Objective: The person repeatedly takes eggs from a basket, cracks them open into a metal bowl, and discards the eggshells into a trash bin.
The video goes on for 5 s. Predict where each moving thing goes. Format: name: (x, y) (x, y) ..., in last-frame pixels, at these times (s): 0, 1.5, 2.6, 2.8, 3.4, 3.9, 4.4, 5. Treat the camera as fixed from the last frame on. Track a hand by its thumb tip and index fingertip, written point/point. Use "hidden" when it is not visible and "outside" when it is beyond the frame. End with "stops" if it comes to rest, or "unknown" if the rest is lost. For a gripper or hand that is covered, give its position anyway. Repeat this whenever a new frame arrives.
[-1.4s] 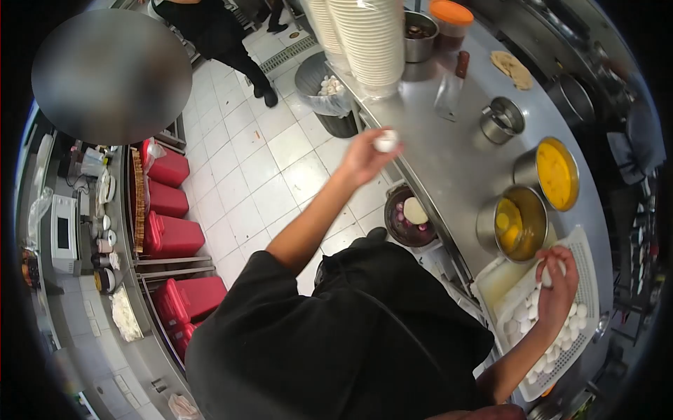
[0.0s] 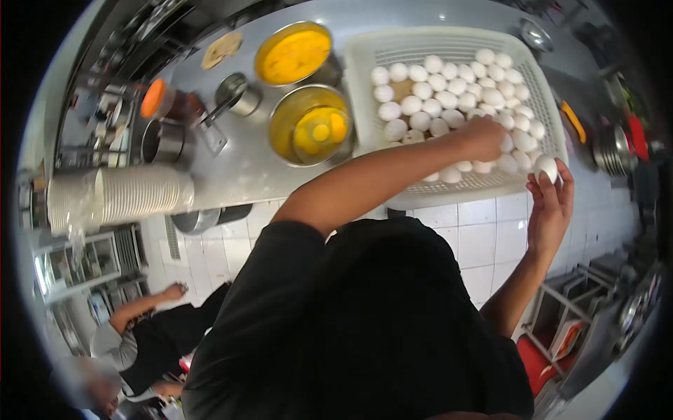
white egg: (546, 169) (313, 116) (290, 98) (286, 120) (277, 204) (399, 157) (479, 134) (461, 66)
white egg: (505, 142) (285, 120) (268, 112) (205, 183) hidden hidden hidden hidden
white egg: hidden hidden hidden hidden hidden (482, 144) (504, 112) (510, 86)
left hand: (494, 157)/(500, 143) (275, 105)/(291, 101) (272, 124)/(268, 101) (200, 191)/(201, 173) (157, 234)/(161, 232) (407, 161)/(411, 146) (479, 146)/(482, 127) (472, 76)/(463, 59)
right hand: (545, 173)/(552, 158) (288, 115)/(290, 110) (278, 117)/(274, 91) (248, 150)/(247, 124) (266, 185)/(269, 179) (473, 156)/(484, 129) (503, 119)/(510, 104) (504, 94)/(508, 74)

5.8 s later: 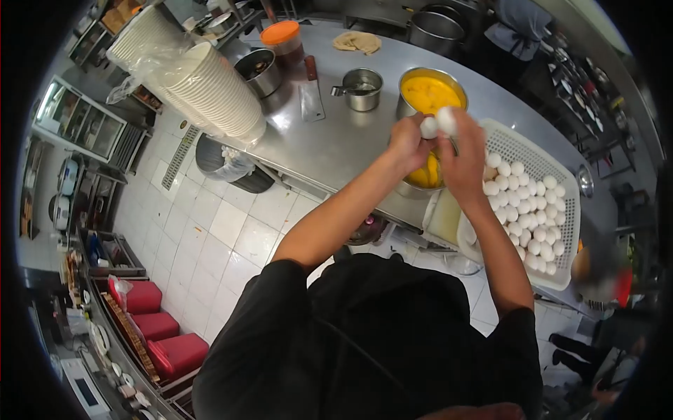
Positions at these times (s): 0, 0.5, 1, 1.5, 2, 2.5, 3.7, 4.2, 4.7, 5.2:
white egg: (429, 127) (431, 131) (425, 134) (424, 133) (422, 131) (269, 180) (391, 160) (433, 151) (436, 148) (420, 128)
white egg: (447, 120) (462, 136) (445, 140) (437, 137) (436, 130) (267, 143) hidden hidden hidden hidden
white egg: hidden hidden hidden hidden hidden hidden (515, 169) (515, 155) (450, 142) (441, 137)
left hand: (421, 115)/(434, 114) (448, 128)/(451, 125) (445, 144)/(439, 137) (437, 144)/(429, 136) (434, 140)/(435, 121) (262, 165)/(273, 165) (389, 142)/(396, 150) (424, 130)/(440, 139) (434, 128)/(446, 134) (436, 145)/(439, 133)
right hand: (447, 131)/(458, 109) (472, 133)/(458, 125) (451, 146)/(443, 137) (443, 144)/(436, 133) (448, 142)/(442, 121) (271, 150)/(273, 133) (516, 165)/(526, 167) (514, 159)/(518, 152) (449, 150)/(458, 132) (449, 140)/(445, 133)

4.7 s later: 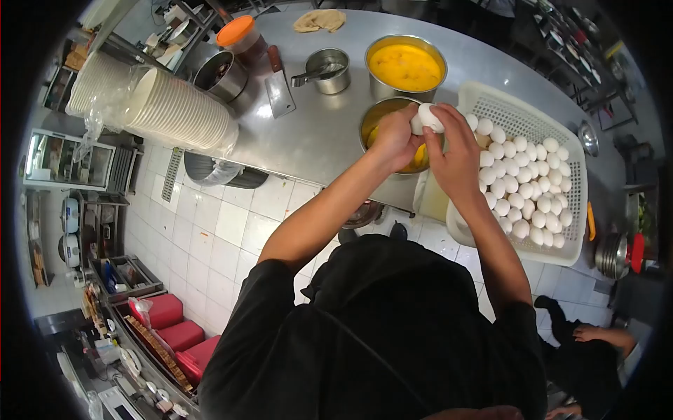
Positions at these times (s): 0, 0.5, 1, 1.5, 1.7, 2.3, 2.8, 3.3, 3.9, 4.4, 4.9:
white egg: (417, 124) (395, 105) (392, 121) (393, 119) (395, 112) (247, 226) (232, 242) (290, 160) (397, 134) (404, 121) (393, 128)
white egg: (431, 117) (420, 111) (413, 117) (415, 116) (420, 115) (163, 207) hidden hidden hidden hidden hidden
white egg: (550, 145) (550, 145) (550, 145) (550, 145) (550, 145) hidden hidden (546, 139) (545, 127) (423, 111) (421, 110)
left hand: (412, 103)/(427, 106) (415, 123)/(418, 108) (408, 128)/(404, 117) (405, 126)/(404, 105) (412, 121)/(407, 97) (231, 216)/(248, 213) (222, 238)/(231, 232) (282, 144)/(301, 149) (390, 116)/(405, 117) (391, 104)/(407, 108) (385, 108)/(400, 107)
right hand: (430, 128)/(437, 106) (429, 115)/(425, 107) (417, 126)/(411, 110) (429, 124)/(415, 101) (424, 130)/(417, 101) (173, 222)/(152, 183) (171, 210)/(175, 203) (520, 132)/(527, 128) (537, 125)/(549, 120) (422, 129)/(430, 97) (415, 126)/(413, 100)

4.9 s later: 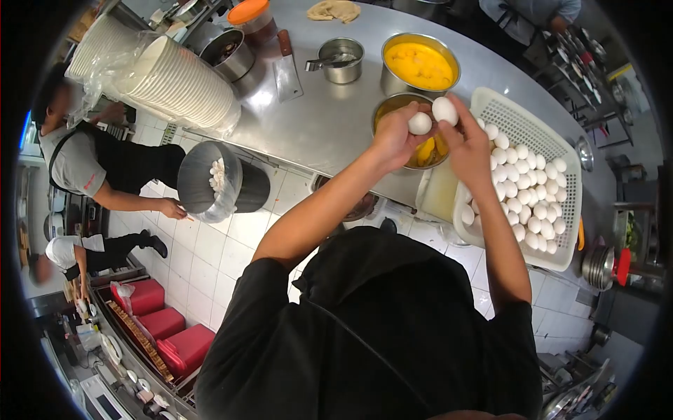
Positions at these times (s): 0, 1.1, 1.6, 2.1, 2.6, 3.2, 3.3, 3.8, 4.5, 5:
white egg: (420, 123) (401, 111) (409, 106) (280, 179) (290, 188) (408, 132) (415, 130) (433, 131) (408, 124) (407, 115)
white egg: (445, 110) (417, 113) (427, 107) (245, 112) hidden hidden hidden hidden hidden hidden
white egg: (491, 131) (491, 131) (491, 131) (491, 131) (491, 131) (500, 134) (505, 134) (452, 129) (429, 120) (425, 117)
left hand: (416, 103)/(429, 104) (416, 122)/(410, 113) (419, 118)/(420, 98) (266, 161)/(283, 158) (286, 170)/(299, 172) (403, 108)/(420, 119) (405, 105)/(424, 117) (429, 108)/(445, 113) (426, 130)/(424, 118) (417, 124)/(418, 108)
right hand: (446, 123)/(445, 99) (424, 120)/(414, 107) (431, 121)/(426, 94) (207, 159)/(217, 123) (430, 119)/(431, 109) (498, 142)/(504, 128) (501, 140)/(510, 128) (449, 138)/(468, 123) (435, 126)/(427, 120) (432, 131)/(427, 107)

